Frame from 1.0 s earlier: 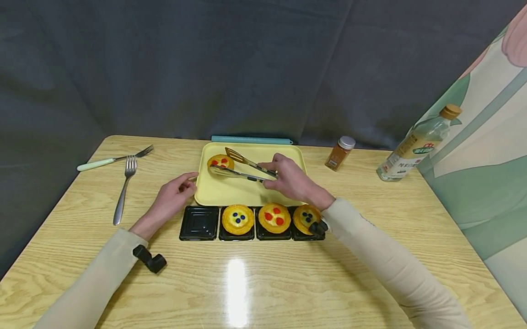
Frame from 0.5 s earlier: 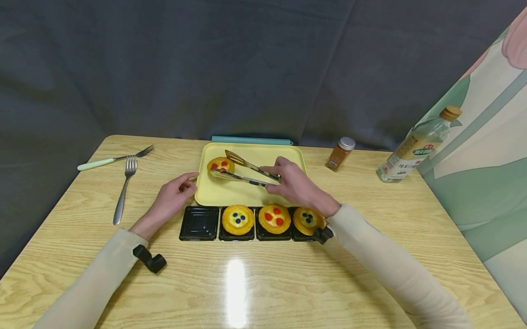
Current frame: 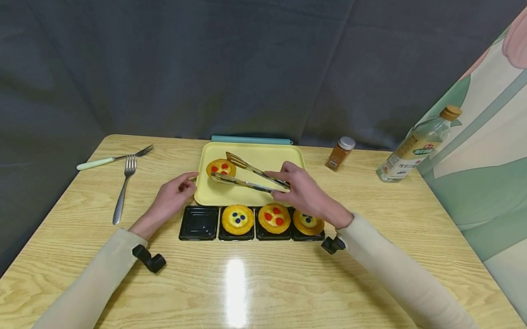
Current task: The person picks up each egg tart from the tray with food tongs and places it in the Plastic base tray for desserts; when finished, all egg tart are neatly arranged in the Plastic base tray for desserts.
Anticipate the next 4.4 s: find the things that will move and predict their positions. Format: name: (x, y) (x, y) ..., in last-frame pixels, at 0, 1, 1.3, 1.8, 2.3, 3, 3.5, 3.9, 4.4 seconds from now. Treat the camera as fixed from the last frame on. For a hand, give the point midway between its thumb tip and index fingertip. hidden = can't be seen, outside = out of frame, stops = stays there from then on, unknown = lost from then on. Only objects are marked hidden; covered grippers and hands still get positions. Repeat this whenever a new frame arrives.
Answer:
metal food tongs: (249, 176) (242, 211) (238, 219) (238, 222) (263, 212) (342, 205) (361, 201) (357, 199) hidden
egg tart with red berries: (221, 171) (203, 208) (199, 216) stops
right hand: (274, 184) (270, 216) (264, 221) (263, 224) (292, 217) (363, 214) (379, 210) (377, 209) unknown

